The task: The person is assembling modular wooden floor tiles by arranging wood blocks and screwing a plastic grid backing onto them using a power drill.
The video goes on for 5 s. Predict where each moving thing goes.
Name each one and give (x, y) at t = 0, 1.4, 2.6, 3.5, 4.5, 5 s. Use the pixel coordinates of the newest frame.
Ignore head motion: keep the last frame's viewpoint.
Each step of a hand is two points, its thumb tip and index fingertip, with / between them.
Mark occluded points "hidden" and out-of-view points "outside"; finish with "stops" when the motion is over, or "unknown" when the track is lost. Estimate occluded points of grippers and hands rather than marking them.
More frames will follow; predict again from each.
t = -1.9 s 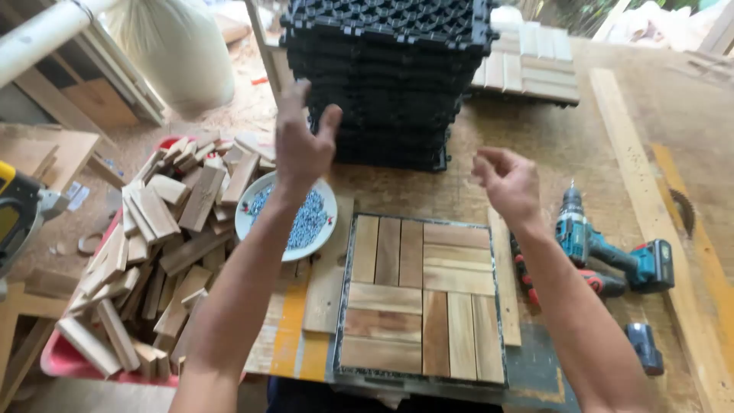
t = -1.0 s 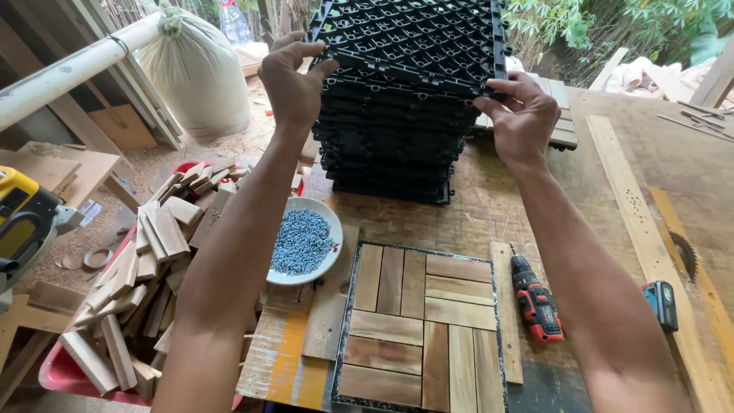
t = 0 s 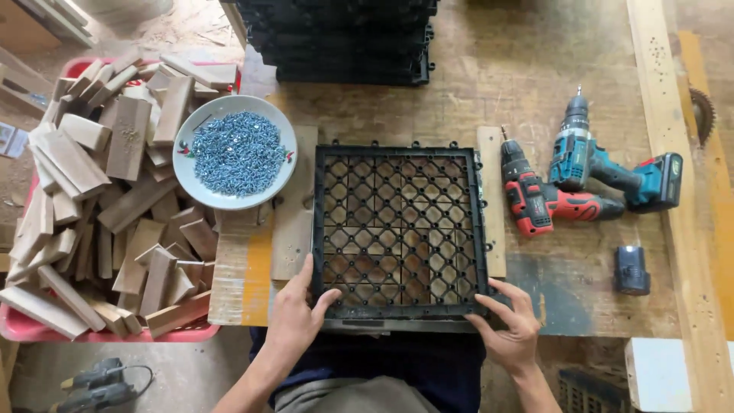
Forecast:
left hand: (336, 293)/(307, 253) (324, 189)/(320, 192) (327, 266)/(324, 241) (333, 253)/(325, 223) (374, 270)/(328, 216) (374, 271)/(328, 215)
right hand: (469, 312)/(478, 295) (470, 191)/(487, 173) (485, 248)/(487, 243) (484, 235)/(487, 239) (486, 237)/(488, 245) (485, 235)/(489, 236)

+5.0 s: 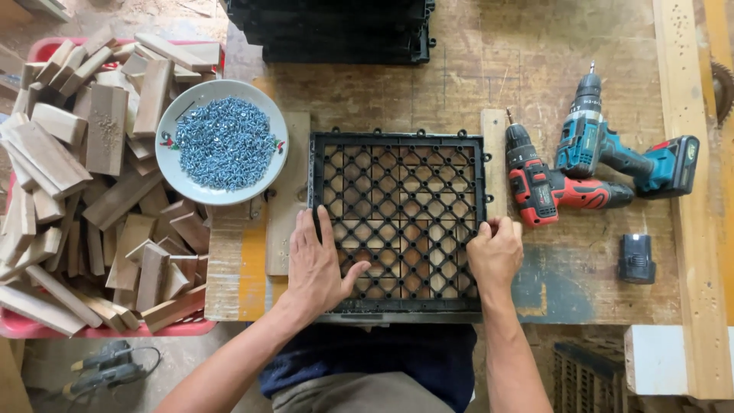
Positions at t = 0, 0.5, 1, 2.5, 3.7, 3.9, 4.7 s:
left hand: (371, 266)/(321, 209) (374, 271)/(326, 207) (397, 259)/(330, 188) (384, 130)/(375, 137) (396, 207)/(371, 145) (384, 276)/(365, 198) (389, 288)/(387, 222)
right hand: (485, 226)/(489, 226) (432, 206)/(465, 165) (426, 200)/(465, 149) (436, 139)/(437, 136) (423, 189)/(429, 146) (413, 278)/(415, 209) (417, 314)/(411, 237)

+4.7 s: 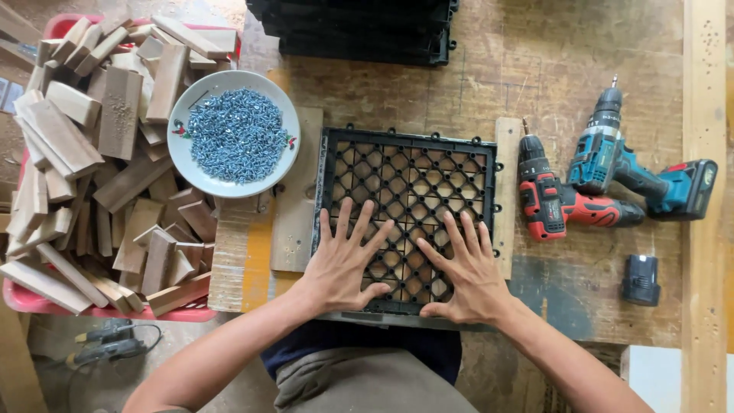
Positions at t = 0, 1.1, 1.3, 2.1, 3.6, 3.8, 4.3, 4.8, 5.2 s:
red and black cordless drill: (561, 204) (561, 204) (561, 204) (561, 204) (561, 204) (557, 202) (585, 106) (415, 111) (393, 115)
left hand: (390, 290)/(392, 224) (395, 315)/(390, 224) (393, 315)/(388, 223) (397, 309)/(391, 222) (406, 205)/(355, 147) (381, 190)/(362, 148) (389, 201)/(355, 149) (331, 161)/(314, 139) (256, 138)/(257, 137)
right hand: (416, 318)/(416, 241) (384, 240)/(390, 176) (346, 191)/(340, 152) (409, 194)/(416, 144) (576, 226)/(564, 174) (559, 217)/(567, 178) (530, 122)/(585, 91) (431, 109)/(444, 100) (414, 116)/(421, 101)

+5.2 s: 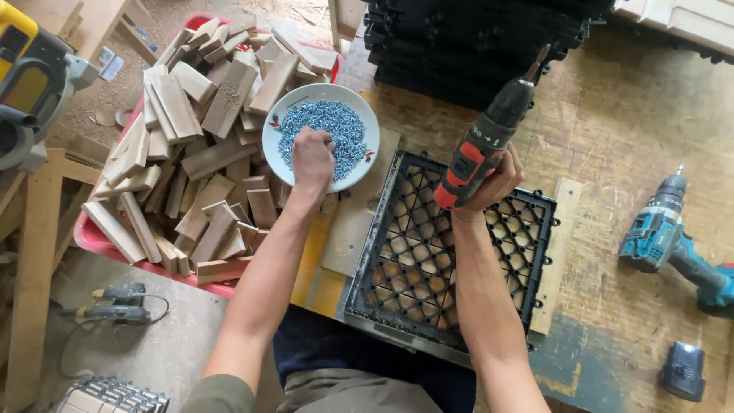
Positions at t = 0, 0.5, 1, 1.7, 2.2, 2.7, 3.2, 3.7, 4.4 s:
red and black cordless drill: (481, 151) (474, 158) (516, 166) (511, 228) (512, 227) (516, 226) (524, 220) (557, 191) (516, 155)
left hand: (331, 147)/(332, 146) (404, 156)/(405, 157) (421, 168)/(426, 170) (411, 161)/(420, 168) (411, 161)/(420, 168) (413, 163)/(421, 176) (417, 164)/(426, 176) (475, 237)/(433, 201) (477, 257)/(496, 231)
right hand: (495, 157)/(504, 145) (487, 154)/(490, 142) (492, 172)/(498, 172) (477, 249)/(495, 243) (473, 248)/(491, 246) (484, 247)/(501, 239) (483, 247)/(506, 232) (539, 219)/(538, 198) (507, 197)/(506, 173)

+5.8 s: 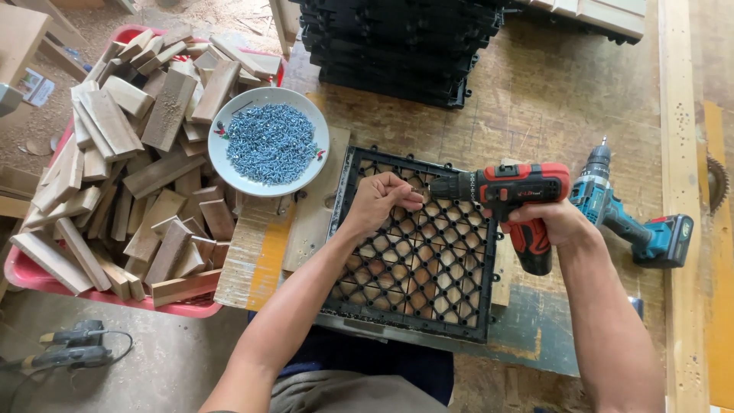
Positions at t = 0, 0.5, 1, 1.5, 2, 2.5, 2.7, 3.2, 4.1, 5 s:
red and black cordless drill: (516, 192) (501, 202) (498, 202) (472, 218) (537, 189) (507, 202) (510, 202) (502, 201) (502, 140) (396, 124)
left hand: (408, 187)/(412, 189) (397, 172)/(408, 184) (390, 166)/(402, 177) (383, 164)/(399, 176) (403, 185)/(406, 192) (406, 184)/(412, 184) (407, 184)/(413, 184) (402, 189)/(410, 184) (445, 254)/(421, 201) (441, 253)/(435, 209)
right hand: (508, 215)/(497, 196) (479, 231)/(484, 212) (470, 233)/(478, 215) (457, 240)/(464, 221) (517, 215)/(521, 203) (472, 233)/(483, 211) (496, 231)/(496, 211) (497, 231)/(493, 213) (502, 174)/(494, 162) (403, 160)/(401, 143)

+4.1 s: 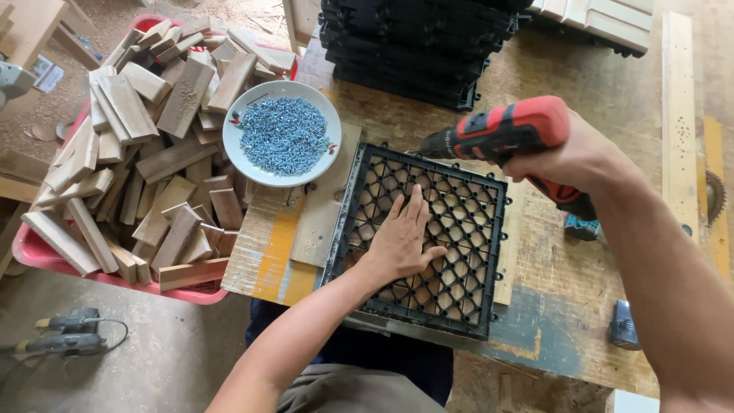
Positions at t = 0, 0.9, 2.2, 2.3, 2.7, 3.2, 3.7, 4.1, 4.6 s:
red and black cordless drill: (512, 138) (409, 120) (519, 176) (519, 177) (529, 188) stops
left hand: (449, 251)/(426, 199) (445, 250)/(440, 207) (444, 246)/(429, 191) (435, 239)/(424, 187) (365, 182)/(345, 157) (359, 147)/(353, 151) (361, 148)/(356, 146) (358, 161)/(356, 155) (361, 155)/(365, 144)
right hand: (510, 171)/(503, 160) (415, 155)/(413, 139) (532, 195)/(533, 158) (529, 207)/(539, 156) (389, 190)/(405, 162) (389, 193)/(403, 165) (396, 166)/(413, 150) (369, 148)/(379, 145) (368, 144)/(370, 144)

